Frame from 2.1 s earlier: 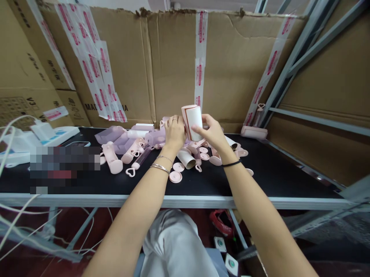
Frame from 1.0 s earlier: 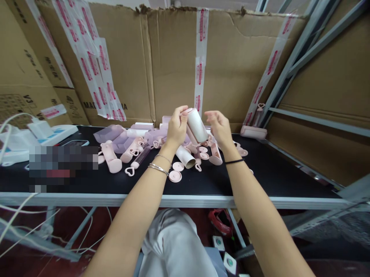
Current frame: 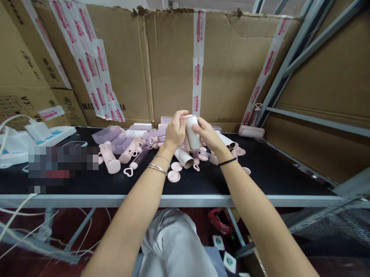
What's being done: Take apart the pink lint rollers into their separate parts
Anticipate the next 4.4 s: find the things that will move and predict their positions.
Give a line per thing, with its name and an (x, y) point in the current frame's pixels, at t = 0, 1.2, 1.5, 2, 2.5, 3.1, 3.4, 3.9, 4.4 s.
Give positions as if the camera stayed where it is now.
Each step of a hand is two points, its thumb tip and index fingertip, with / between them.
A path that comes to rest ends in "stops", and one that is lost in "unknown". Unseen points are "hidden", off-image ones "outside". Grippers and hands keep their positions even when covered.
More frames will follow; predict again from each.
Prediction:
white lint roll: (193, 132) (190, 123) (185, 130) (184, 134) (185, 126) (166, 119) (179, 122) (170, 122) (176, 123)
pink roller frame: (187, 134) (194, 130) (190, 138) (188, 138) (193, 133) (190, 110) (188, 133) (178, 129) (178, 129)
round pink end cap: hidden hidden hidden hidden (189, 125) hidden hidden hidden (181, 136)
left hand: (185, 115)/(188, 114) (184, 128)/(189, 118) (177, 131)/(187, 126) (178, 135)/(186, 130) (187, 131)/(189, 124) (168, 106)/(170, 113) (185, 113)/(184, 116) (176, 113)/(173, 118) (182, 116)/(175, 117)
right hand: (192, 123)/(189, 121) (199, 127)/(195, 120) (195, 133)/(190, 132) (192, 136)/(188, 136) (200, 132)/(198, 130) (195, 124)/(204, 124) (188, 128)/(195, 129) (195, 151)/(197, 152) (187, 127)/(187, 130)

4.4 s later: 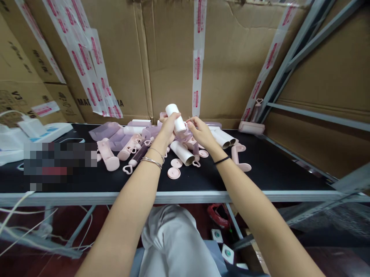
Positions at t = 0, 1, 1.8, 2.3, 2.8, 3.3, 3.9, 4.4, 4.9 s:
white lint roll: (176, 119) (192, 115) (179, 109) (183, 114) (185, 113) (193, 116) (202, 119) (190, 121) (189, 122)
round pink end cap: (180, 132) hidden (186, 125) (188, 127) (190, 128) (199, 129) hidden hidden hidden
left hand: (182, 111)/(174, 112) (200, 134)/(190, 102) (189, 128)/(178, 101) (190, 133)/(178, 105) (188, 133)/(183, 110) (189, 134)/(188, 119) (200, 139)/(197, 115) (191, 129)/(190, 109) (191, 129)/(192, 109)
right hand: (187, 123)/(187, 126) (198, 112)/(197, 119) (192, 125)/(188, 126) (192, 130)/(190, 134) (194, 130)/(190, 129) (198, 128)/(193, 129) (204, 113)/(207, 108) (195, 119)/(194, 115) (200, 120)/(198, 124)

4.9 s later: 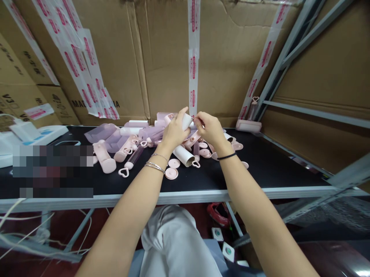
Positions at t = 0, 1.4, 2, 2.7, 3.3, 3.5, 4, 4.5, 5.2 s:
white lint roll: (186, 122) (184, 117) (200, 124) hidden hidden hidden hidden hidden (187, 125)
pink roller frame: (168, 121) hidden (174, 126) (182, 124) (180, 122) (180, 123) (182, 128) (181, 129) (177, 128)
left hand: (188, 129)/(188, 108) (175, 107)/(178, 103) (168, 133)/(169, 128) (178, 126)/(178, 124) (178, 123)/(180, 122) (178, 124)/(180, 122) (179, 130)/(179, 129) (181, 132)/(180, 131) (176, 130)/(177, 127)
right hand: (196, 120)/(194, 124) (181, 131)/(187, 130) (204, 122)/(208, 128) (187, 126)/(188, 130) (188, 126)/(187, 130) (188, 126)/(186, 130) (189, 131)/(189, 134) (189, 132)/(189, 135) (182, 132)/(185, 134)

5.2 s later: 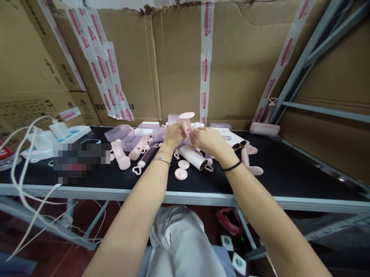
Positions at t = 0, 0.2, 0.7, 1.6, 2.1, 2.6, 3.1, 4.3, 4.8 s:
pink roller frame: (187, 129) (187, 128) (188, 130) (190, 131) (187, 129) (180, 123) (182, 125) (185, 126) (184, 127)
left hand: (187, 131)/(188, 128) (188, 128)/(188, 127) (188, 130)/(188, 128) (191, 132)/(187, 131) (183, 128)/(185, 123) (178, 123)/(181, 118) (179, 125)/(182, 119) (182, 127)/(183, 121) (180, 127)/(180, 122)
right hand: (193, 133)/(195, 135) (192, 134)/(194, 135) (191, 133)/(194, 136) (195, 135)/(196, 138) (203, 131)/(197, 132) (200, 127)/(199, 128) (199, 130)/(200, 134) (204, 131)/(202, 136) (202, 130)/(201, 132)

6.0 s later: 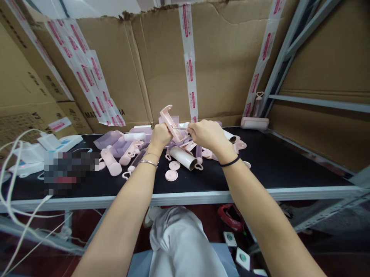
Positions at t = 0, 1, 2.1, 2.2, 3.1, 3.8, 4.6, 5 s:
pink roller frame: (172, 125) (191, 122) (194, 143) stops
thin metal pry tool: (182, 129) hidden hidden hidden (190, 110) (209, 108) (232, 105) (232, 107)
pink lint roller with heart handle: (255, 122) (255, 122) hidden hidden (174, 111) (215, 109) (203, 119) (203, 119)
translucent purple roller cover: (255, 123) (255, 123) hidden hidden (168, 113) (163, 111) (146, 124) (146, 130)
left hand: (174, 127)/(174, 124) (188, 130)/(186, 132) (173, 115)/(176, 116) (173, 116)/(176, 116) (182, 121)/(169, 113) (175, 123)/(159, 113) (166, 131)/(157, 117) (188, 119)/(187, 115)

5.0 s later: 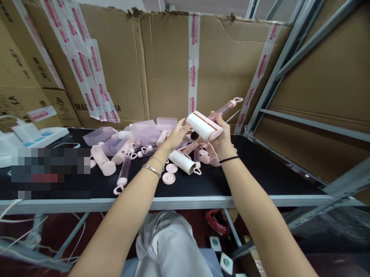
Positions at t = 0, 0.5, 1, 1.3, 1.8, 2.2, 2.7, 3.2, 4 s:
thin metal pry tool: (232, 116) (221, 116) (211, 116) (209, 115) (194, 127) (192, 131) (190, 130) (209, 116) hidden
pink lint roller with heart handle: (205, 125) (181, 117) (196, 116) (193, 120) (180, 135) (179, 138) (179, 138) (193, 122) (165, 118)
left hand: (190, 123)/(189, 119) (182, 120)/(169, 110) (191, 126)/(190, 112) (187, 120)/(183, 108) (175, 112)/(181, 116) (178, 116)/(174, 127) (174, 115)/(177, 122) (199, 137)/(189, 114) (173, 121)/(163, 118)
right hand: (218, 110)/(212, 114) (202, 119)/(203, 115) (193, 122)/(198, 113) (197, 119)/(198, 123) (182, 136)/(181, 132) (179, 143)/(177, 132) (177, 142)/(178, 134) (196, 119)/(197, 120) (201, 140)/(197, 133)

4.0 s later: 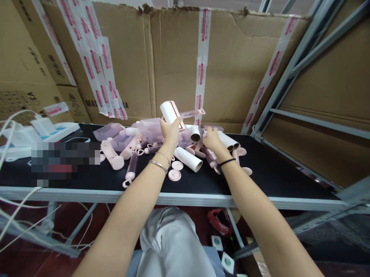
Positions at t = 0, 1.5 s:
pink lint roller with heart handle: (173, 115) (195, 120)
left hand: (180, 118)/(170, 116) (207, 125)/(196, 112)
right hand: (207, 138)/(204, 131) (184, 106)/(197, 108)

